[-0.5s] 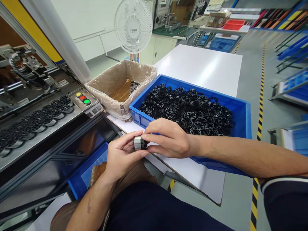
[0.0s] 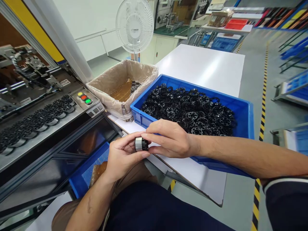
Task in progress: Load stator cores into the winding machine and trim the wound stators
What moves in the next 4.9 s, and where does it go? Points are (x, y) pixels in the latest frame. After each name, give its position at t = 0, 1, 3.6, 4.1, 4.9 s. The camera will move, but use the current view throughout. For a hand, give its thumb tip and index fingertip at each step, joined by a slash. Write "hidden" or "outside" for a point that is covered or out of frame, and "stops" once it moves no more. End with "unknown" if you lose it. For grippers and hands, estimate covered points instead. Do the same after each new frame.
left hand: (152, 154)/(145, 131) (147, 149)/(146, 128) (137, 108)/(137, 107) unknown

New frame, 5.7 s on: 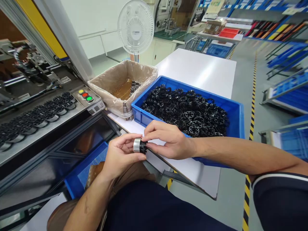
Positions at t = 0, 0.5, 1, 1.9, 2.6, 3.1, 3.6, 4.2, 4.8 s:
silver stator core: (137, 146) (134, 142) (136, 141) (136, 141) (130, 133) (131, 137) (130, 136) (136, 141) (137, 145)
black plastic end cap: (143, 147) (143, 144) (144, 143) (142, 142) (133, 133) hidden hidden hidden hidden
black plastic end cap: hidden hidden hidden hidden hidden hidden (142, 132) (142, 139) (143, 146)
left hand: (148, 158)/(141, 136) (144, 150)/(136, 134) (149, 152)/(140, 132) (148, 152)/(140, 132) (134, 138)/(133, 126) (137, 142)/(133, 127) (141, 145)/(133, 126) (147, 148)/(137, 130) (148, 155)/(141, 133)
right hand: (146, 142)/(143, 142) (146, 146)/(141, 139) (147, 147)/(142, 139) (145, 148)/(139, 138) (157, 103)/(156, 96) (160, 112)/(156, 111) (144, 132)/(146, 131) (145, 142)/(140, 134) (146, 150)/(142, 140)

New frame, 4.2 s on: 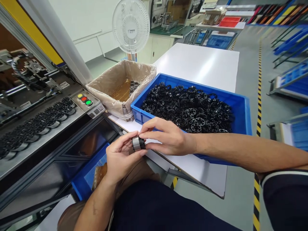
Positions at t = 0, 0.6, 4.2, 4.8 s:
black plastic end cap: (142, 142) (143, 149) hidden hidden
left hand: (148, 151)/(137, 133) (149, 158)/(141, 136) unknown
right hand: (145, 144)/(140, 137) (146, 154)/(142, 144) unknown

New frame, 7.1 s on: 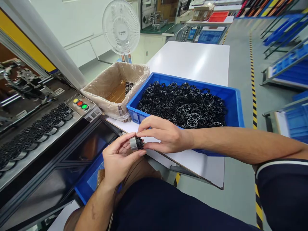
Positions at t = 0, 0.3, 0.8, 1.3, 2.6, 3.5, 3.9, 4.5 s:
silver stator core: (133, 144) (134, 144) (135, 144) (134, 145) (129, 140) (136, 138) (134, 140) (135, 142)
left hand: (148, 152)/(135, 133) (148, 152)/(135, 133) (149, 152)/(137, 133) (144, 153)/(134, 135) (138, 144)/(128, 128) (145, 142)/(138, 127) (146, 146)/(138, 128) (147, 147)/(139, 130)
right hand: (142, 146)/(138, 138) (143, 146)/(137, 138) (144, 145)/(139, 141) (145, 148)/(139, 143) (162, 99)/(160, 99) (144, 138)/(143, 135) (144, 142)/(138, 135) (146, 146)/(138, 137)

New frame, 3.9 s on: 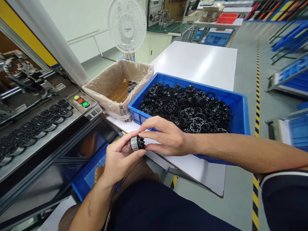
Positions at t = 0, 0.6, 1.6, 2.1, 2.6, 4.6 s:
silver stator core: (134, 143) (136, 146) (137, 148) (138, 147) (134, 182) hidden
black plastic end cap: (141, 142) (142, 145) (143, 148) (143, 148) (139, 182) hidden
left hand: (147, 150)/(140, 130) (147, 152)/(140, 133) (148, 155)/(143, 136) (147, 154)/(138, 125) (136, 192)/(126, 145) outside
right hand: (145, 147)/(139, 138) (146, 151)/(139, 141) (147, 156)/(142, 143) (146, 156)/(139, 143) (137, 182)/(127, 174) (2, 182)/(4, 181)

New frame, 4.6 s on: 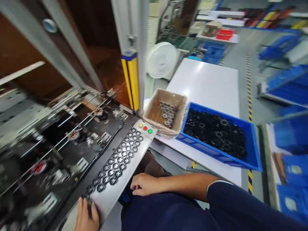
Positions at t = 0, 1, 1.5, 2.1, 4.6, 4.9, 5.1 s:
green and black cutting pliers: hidden outside outside (60, 223) outside outside (35, 198)
left hand: (94, 203)/(89, 191) outside outside outside outside outside outside
right hand: (132, 193)/(132, 192) outside outside (54, 225)/(63, 222) outside outside (16, 212)/(24, 197)

